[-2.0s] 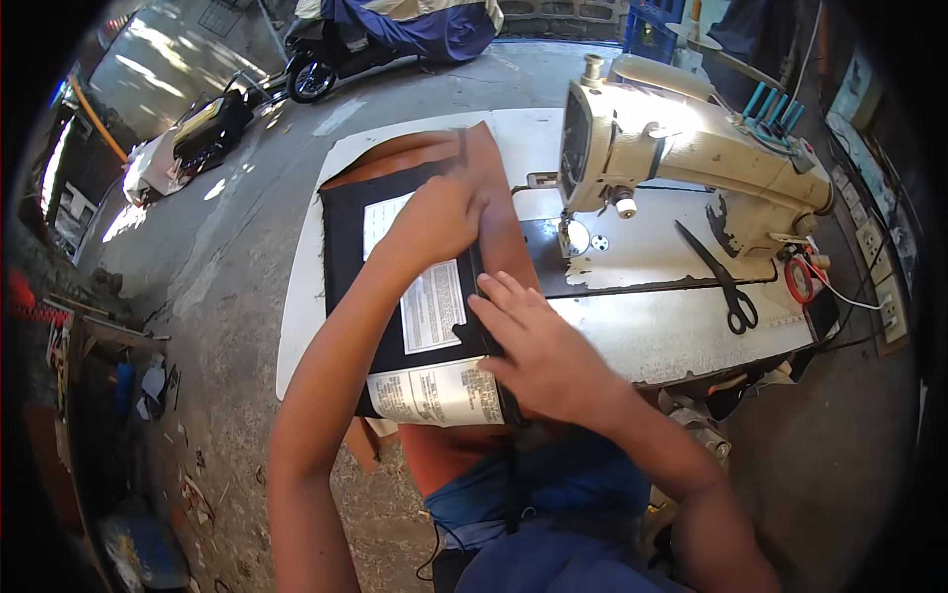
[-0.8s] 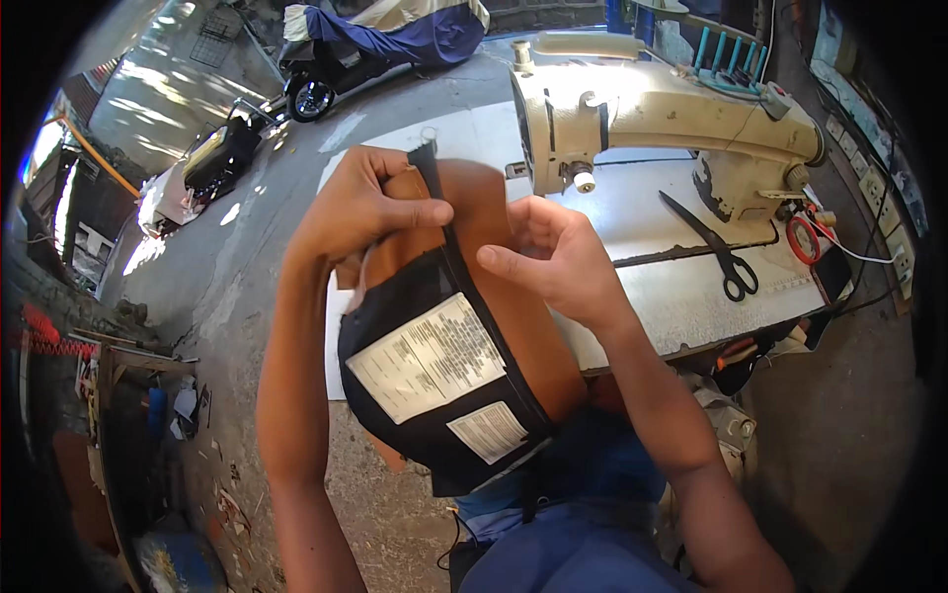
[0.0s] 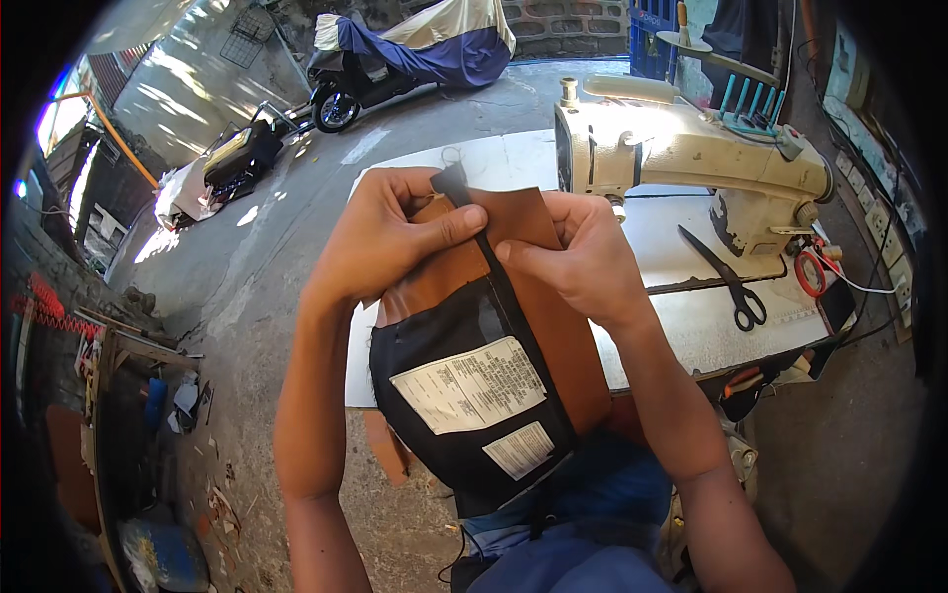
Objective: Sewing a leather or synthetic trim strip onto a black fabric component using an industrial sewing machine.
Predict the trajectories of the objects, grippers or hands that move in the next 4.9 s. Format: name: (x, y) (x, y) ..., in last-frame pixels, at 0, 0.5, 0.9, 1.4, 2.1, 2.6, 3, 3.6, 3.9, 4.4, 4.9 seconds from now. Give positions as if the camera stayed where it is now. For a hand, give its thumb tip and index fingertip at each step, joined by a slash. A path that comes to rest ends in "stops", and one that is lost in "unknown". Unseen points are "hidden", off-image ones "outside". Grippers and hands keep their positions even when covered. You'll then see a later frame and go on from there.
black fabric panel with brown leather trim and white labels: (481, 363) (502, 392) (534, 405) (527, 401) (548, 388) (541, 388) (535, 384) (529, 385) (530, 376) (534, 356) (535, 354)
left hand: (477, 226)/(463, 227) (522, 248)/(515, 264) (584, 278)/(577, 273) (578, 301)/(586, 289) (571, 333)/(579, 290) (571, 348)/(580, 289) (575, 351)/(579, 293) (566, 348)/(577, 292) (563, 340)/(575, 285) (563, 320)/(569, 274) (562, 318)/(567, 274)
right hand: (504, 254)/(497, 237) (543, 324)/(546, 299) (601, 327)/(603, 298) (590, 346)/(590, 316) (636, 343)/(638, 313) (819, 289)/(822, 281) (609, 343)/(584, 293) (600, 341)/(581, 305) (603, 329)/(583, 294) (601, 311)/(581, 277) (602, 309)/(579, 273)

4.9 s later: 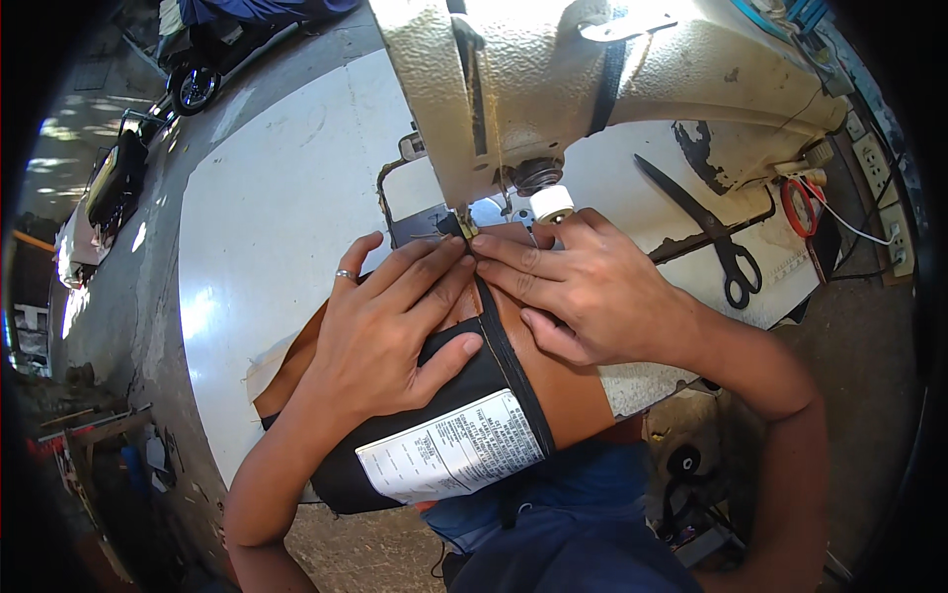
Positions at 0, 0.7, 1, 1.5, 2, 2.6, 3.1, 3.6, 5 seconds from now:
black fabric panel with brown leather trim and white labels: (447, 403) (445, 407) (444, 404) (442, 407) (448, 414) (448, 409) (435, 390) (454, 390) (431, 393)
left hand: (473, 338)/(468, 262) (470, 333)/(470, 266) (460, 310)/(462, 262) (475, 325)/(479, 271) (488, 353)/(500, 291) (486, 342)/(488, 278) (466, 302)/(461, 241) (503, 336)/(505, 279) (483, 381)/(498, 317)
right hand: (533, 306)/(487, 258) (562, 307)/(558, 271) (535, 310)/(545, 307) (513, 299)/(526, 281) (540, 341)/(529, 283) (534, 372)/(512, 325) (524, 334)/(496, 287) (631, 455)/(635, 439) (532, 368)/(531, 345)

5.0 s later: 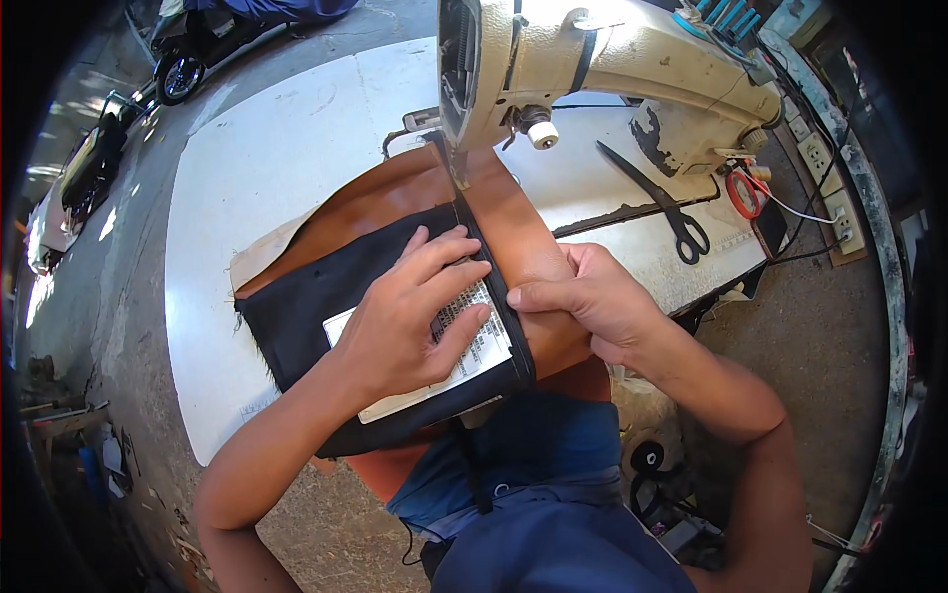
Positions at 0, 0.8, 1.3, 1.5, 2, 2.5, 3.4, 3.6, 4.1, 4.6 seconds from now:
black fabric panel with brown leather trim and white labels: (422, 326) (424, 331) (429, 328) (437, 312) (428, 312) (426, 316) (425, 313) (420, 308) (416, 300) (406, 294)
left hand: (472, 314)/(486, 254) (483, 324)/(493, 259) (487, 331)/(497, 280) (476, 343)/(489, 288) (486, 338)/(491, 277) (486, 337)/(495, 278) (474, 283)/(469, 223) (468, 272)/(462, 216) (466, 263)/(463, 222) (454, 243)/(451, 205)
right hand: (517, 298)/(513, 284) (532, 334)/(511, 270) (526, 361)/(502, 313) (590, 328)/(566, 300) (740, 202)/(742, 194) (520, 276)/(473, 228) (529, 310)/(496, 272) (526, 297)/(493, 259) (525, 287)/(488, 250) (512, 264)/(477, 228)

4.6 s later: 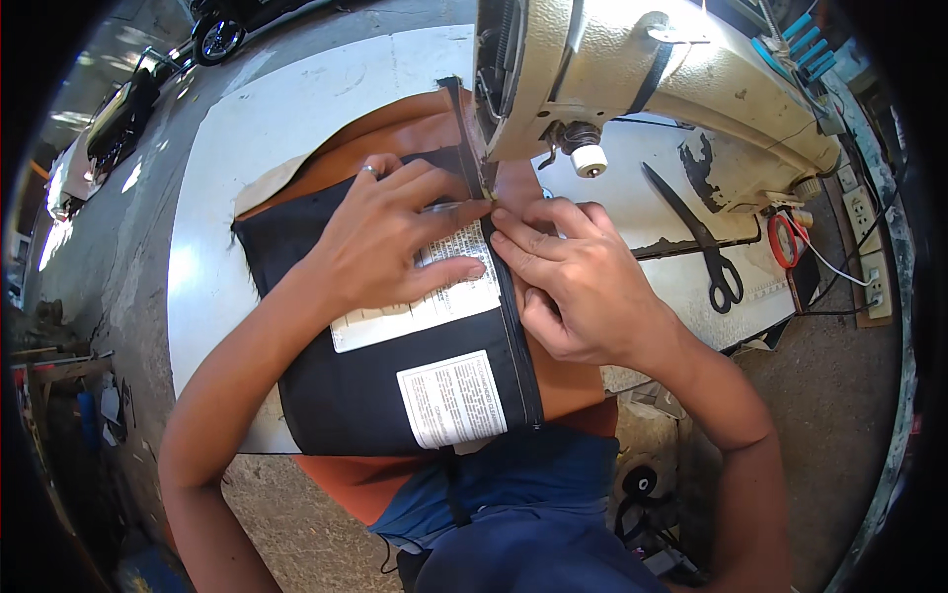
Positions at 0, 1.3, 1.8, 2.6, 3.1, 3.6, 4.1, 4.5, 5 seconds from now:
black fabric panel with brown leather trim and white labels: (418, 304) (418, 302) (420, 300) (421, 301) (420, 293) (414, 279) stops
left hand: (476, 257)/(477, 213) (490, 291)/(511, 247) (493, 309)/(513, 262) (490, 318)/(507, 271) (484, 276)/(492, 236) (471, 250)/(478, 218) (483, 286)/(496, 237) (462, 268)/(474, 228) (492, 303)/(520, 246)
right hand: (535, 288)/(502, 243) (541, 287)/(541, 280) (558, 309)/(564, 268) (524, 369)/(518, 316) (521, 329)/(512, 275) (514, 285)/(500, 234) (558, 300)/(576, 284) (537, 250)/(538, 250) (532, 293)/(549, 250)

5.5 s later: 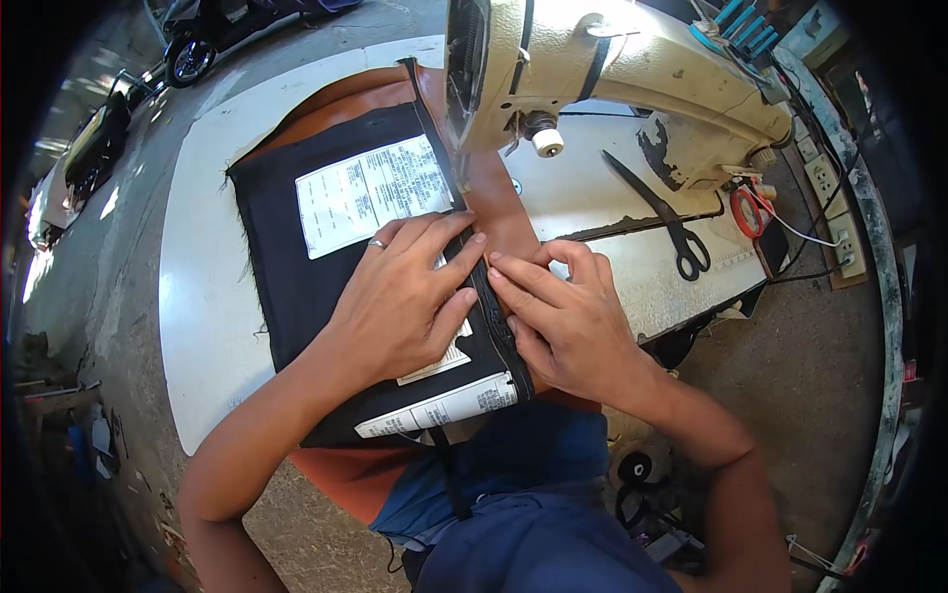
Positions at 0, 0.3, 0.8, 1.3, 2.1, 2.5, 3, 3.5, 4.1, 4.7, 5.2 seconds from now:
left hand: (468, 290)/(485, 240) (468, 293)/(490, 250) (465, 273)/(479, 230) (456, 248)/(464, 219) (461, 282)/(443, 213) (464, 287)/(446, 217) (459, 291)/(483, 230) (463, 303)/(479, 240) (471, 313)/(486, 255) (466, 313)/(485, 257) (463, 306)/(478, 249)
right hand: (518, 318)/(499, 274) (521, 322)/(499, 291) (525, 308)/(490, 269) (524, 279)/(481, 241) (715, 230)/(707, 191) (519, 305)/(481, 259) (581, 384)/(561, 352) (519, 238)/(512, 244) (507, 261)/(515, 230) (519, 329)/(503, 290) (515, 326)/(496, 287)

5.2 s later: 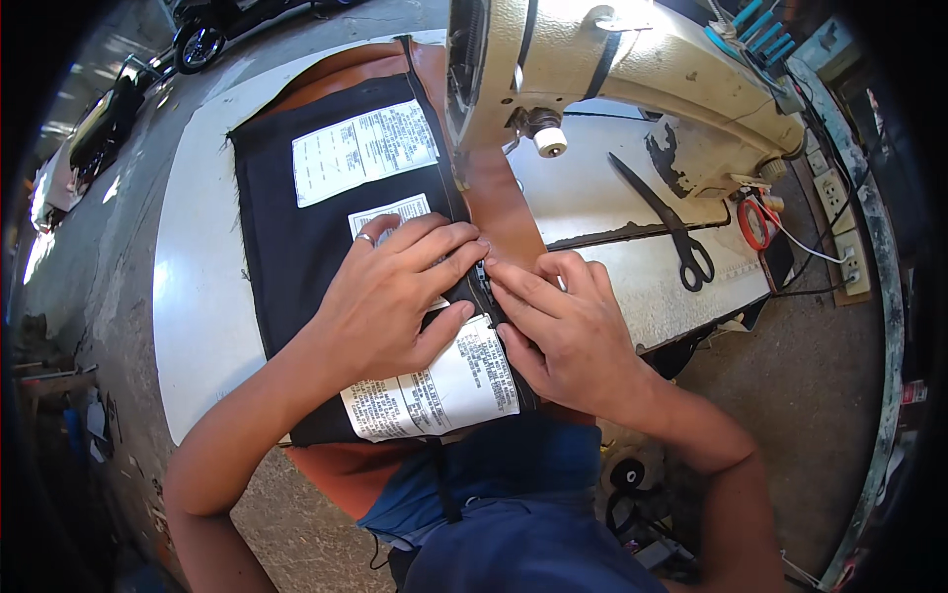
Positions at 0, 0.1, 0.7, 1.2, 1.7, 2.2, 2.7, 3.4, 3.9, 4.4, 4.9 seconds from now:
black fabric panel with brown leather trim and white labels: (393, 259) (392, 257) (392, 248) (390, 244) (390, 243) (393, 249) (392, 251) (390, 258) (389, 244) (390, 243) (390, 234)
left hand: (458, 300)/(477, 242) (454, 296)/(479, 235) (444, 258)/(458, 214) (427, 244)/(447, 212) (427, 217)/(441, 199) (435, 259)/(457, 228) (438, 269)/(460, 234) (447, 265)/(462, 227) (461, 266)/(467, 222) (456, 255)/(458, 219) (439, 231)/(449, 202)
right hand: (511, 325)/(493, 282) (510, 321)/(494, 276) (502, 286)/(479, 243) (497, 267)/(475, 226) (493, 248)/(472, 207) (500, 268)/(483, 227) (504, 242)/(516, 234) (491, 227)/(494, 218) (499, 268)/(502, 216) (498, 283)/(480, 240) (491, 254)/(475, 209)

